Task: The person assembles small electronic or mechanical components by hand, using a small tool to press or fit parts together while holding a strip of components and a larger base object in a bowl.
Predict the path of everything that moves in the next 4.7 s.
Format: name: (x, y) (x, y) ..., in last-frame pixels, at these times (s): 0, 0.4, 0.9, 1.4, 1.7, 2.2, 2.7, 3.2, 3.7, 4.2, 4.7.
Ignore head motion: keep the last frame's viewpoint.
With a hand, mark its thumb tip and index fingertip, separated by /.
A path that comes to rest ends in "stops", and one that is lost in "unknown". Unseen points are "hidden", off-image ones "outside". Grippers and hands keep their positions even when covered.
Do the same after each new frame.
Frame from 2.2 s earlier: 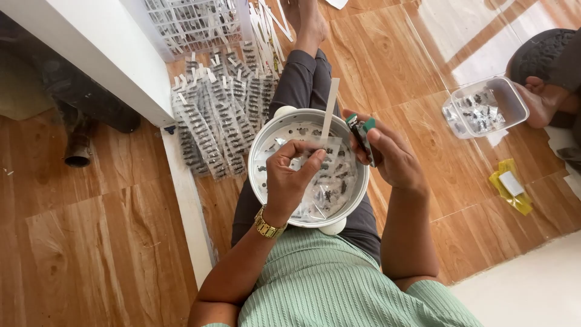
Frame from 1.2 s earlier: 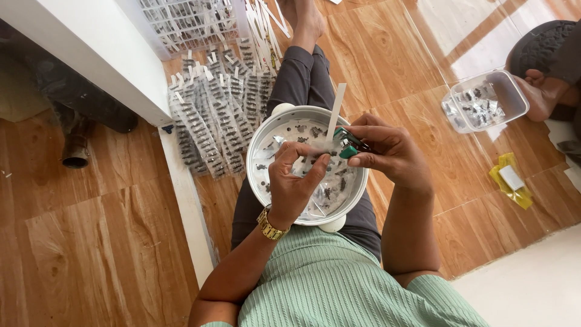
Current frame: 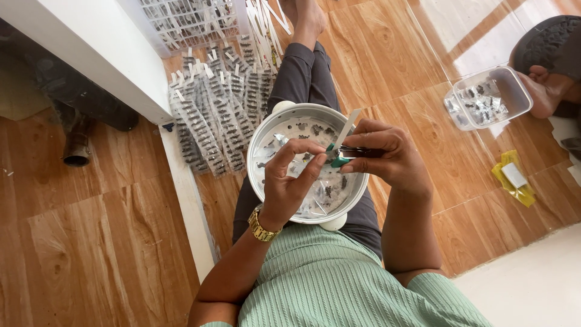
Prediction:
green and metal stapler: (350, 155) (350, 159) (336, 158) (332, 151) (310, 180) (336, 161) (365, 132) (364, 150) (362, 143) (350, 139) (359, 136)
white paper strip with small packets attached: (342, 134) (341, 139) (329, 138) (284, 136) (271, 118) (273, 114) (314, 124) (305, 120) (316, 122) (320, 130) (332, 129)
small clear packet of dark pieces: hidden hidden hidden hidden hidden (306, 171) (330, 142) (322, 149) (319, 153) (313, 152) (319, 151)
left hand: (322, 157)/(322, 150) (341, 175)/(331, 146) (326, 162)/(322, 140) (279, 140)/(280, 134) (272, 137)/(270, 129) (274, 138)/(288, 134) (319, 153)/(320, 150) (311, 147)/(314, 147) (327, 161)/(329, 141) (317, 155)/(306, 126) (329, 158)/(309, 126)
right hand: (337, 170)/(337, 147) (337, 174)/(336, 151) (327, 170)/(328, 151) (324, 172)/(320, 149) (312, 194)/(314, 183) (321, 177)/(330, 179) (339, 149)/(336, 131) (329, 148)/(334, 142) (326, 155)/(333, 151) (324, 152)/(329, 151) (327, 143)/(332, 145)

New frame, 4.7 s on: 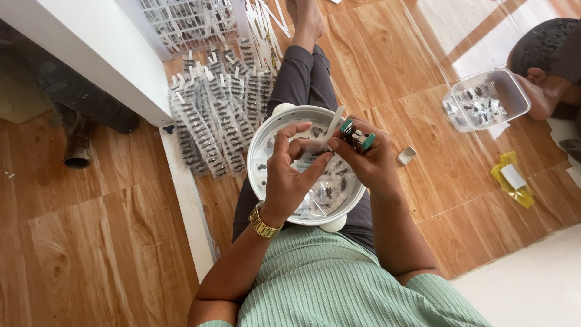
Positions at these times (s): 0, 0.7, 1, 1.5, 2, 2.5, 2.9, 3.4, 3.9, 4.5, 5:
green and metal stapler: (358, 135) (352, 131) (363, 130) (359, 128) (351, 135) (346, 143) (345, 151) (341, 152) (339, 140) (346, 133) (350, 136)
white paper strip with small packets attached: (331, 129) (322, 121) (330, 123) (324, 121) (319, 119) (324, 120) (335, 132) (333, 136) (324, 128) (327, 128) (332, 146)
left hand: (329, 157)/(309, 126) (318, 150)/(316, 146) (322, 153)/(318, 149) (319, 151)/(317, 149) (316, 149)/(315, 148) (321, 152)/(319, 150) (328, 159)/(324, 154) (325, 162)/(324, 154) (315, 154)/(317, 153) (318, 154)/(317, 154) (335, 160)/(332, 155)
right hand: (326, 143)/(331, 145) (353, 129)/(339, 118) (336, 149)/(338, 136) (329, 140)/(330, 132) (340, 156)/(339, 123) (332, 165)/(333, 131) (331, 175)/(332, 145) (328, 173)/(333, 149) (327, 162)/(328, 137) (326, 157)/(332, 146) (330, 153)/(339, 149)

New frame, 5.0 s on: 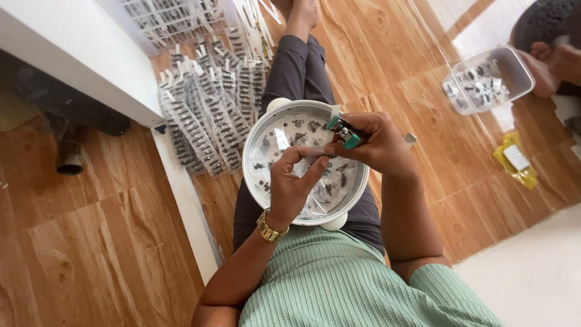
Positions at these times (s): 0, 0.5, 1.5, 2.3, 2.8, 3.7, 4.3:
green and metal stapler: (345, 133) (394, 137) (390, 147) (350, 131) (343, 146) (333, 147) (326, 146)
white paper strip with small packets attached: (327, 144) (296, 136) (302, 119) (324, 117) (326, 121) (327, 128) (316, 133)
left hand: (330, 159)/(327, 153) (306, 162)/(302, 160) (307, 147)/(304, 146) (319, 152)/(316, 147) (323, 155)/(318, 152) (320, 158)/(315, 154) (325, 163)/(297, 124)
right hand: (325, 151)/(334, 147) (390, 143)/(398, 139) (390, 152)/(395, 151) (352, 153)/(342, 120) (341, 164)/(330, 136) (332, 157)/(324, 132) (327, 155)/(322, 132)

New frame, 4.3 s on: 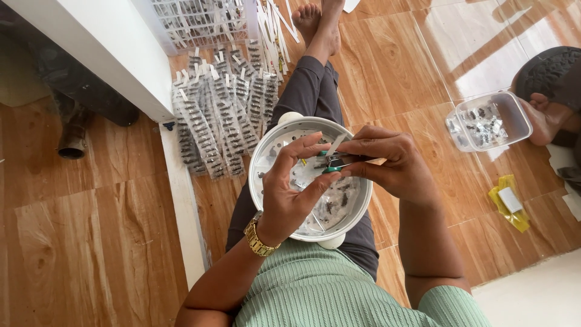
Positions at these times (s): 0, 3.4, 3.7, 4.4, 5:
green and metal stapler: (340, 162) hidden hidden (328, 177) (303, 192)
white paper strip with small packets attached: (333, 147) (288, 152) (281, 146) (274, 137) (273, 145)
left hand: (339, 177)/(317, 137) (285, 172)/(297, 169) (281, 171)/(289, 164) (283, 171)/(285, 153) (280, 173)/(283, 157)

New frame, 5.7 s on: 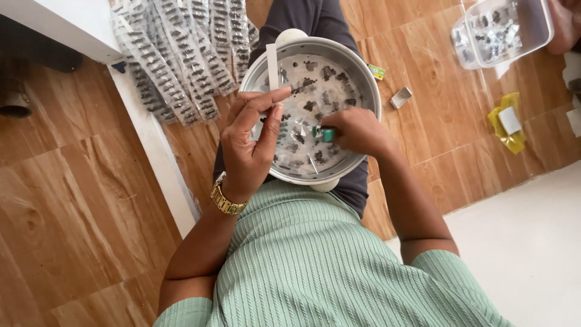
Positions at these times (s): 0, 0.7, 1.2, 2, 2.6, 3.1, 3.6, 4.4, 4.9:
green and metal stapler: (324, 134) (349, 77) (347, 74) (346, 74) (380, 56) (383, 65) (386, 78) (396, 76) (381, 78)
white paper strip with small packets attached: (273, 74) (299, 57) (293, 47) (309, 56) (321, 56) (319, 50) (326, 51) (328, 71) (329, 70)
small clear packet of dark pieces: hidden (315, 102) (298, 100) (298, 96) (296, 94) (305, 92) (306, 88) (323, 94) (324, 94)
left hand: (277, 107)/(285, 91) (311, 94)/(317, 83) (326, 101)/(315, 70) (299, 93)/(298, 45) (315, 98)/(275, 27) (312, 82)/(314, 86) (311, 87)/(310, 89) (318, 102)/(315, 95) (320, 102)/(317, 97)
right hand: (330, 138)/(332, 135) (316, 96)/(329, 96) (310, 95)/(318, 91) (309, 94)/(324, 86) (306, 77)/(329, 66) (316, 64)/(336, 65) (323, 67)/(341, 74) (380, 107)/(374, 59) (370, 114)/(378, 65)

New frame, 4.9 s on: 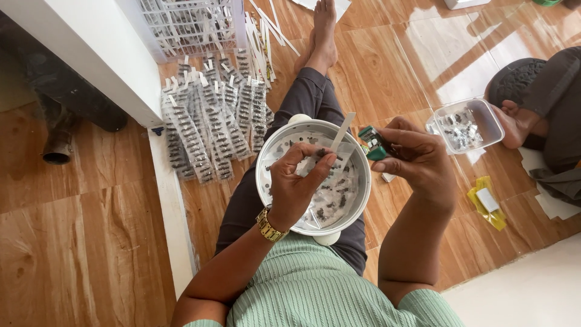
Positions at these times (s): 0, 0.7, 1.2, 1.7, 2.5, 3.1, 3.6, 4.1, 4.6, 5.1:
green and metal stapler: (375, 144) (356, 158) (353, 158) (377, 129) (373, 130) (366, 144) (351, 158) (347, 159) (345, 157) (392, 144)
white paper strip with small packets attached: (340, 137) (345, 143) (344, 143) (337, 137) (338, 137) (337, 137) (343, 143) (344, 144) (343, 143) (323, 133)
left hand: (333, 158)/(330, 154) (335, 164)/(334, 160) (332, 162)/(332, 159) (329, 159)/(329, 156) (328, 158)/(330, 155) (326, 158)/(327, 154) (332, 164)/(331, 161) (331, 164)/(331, 159) (328, 164)/(328, 158) (313, 155)/(315, 153)
right hand: (369, 169)/(372, 136) (347, 178)/(350, 144) (340, 178)/(347, 148) (347, 153)/(352, 140) (342, 150)/(352, 144) (362, 167)/(356, 136) (347, 180)/(343, 150) (341, 179)/(339, 150) (340, 177)/(341, 151) (384, 158)/(388, 144)

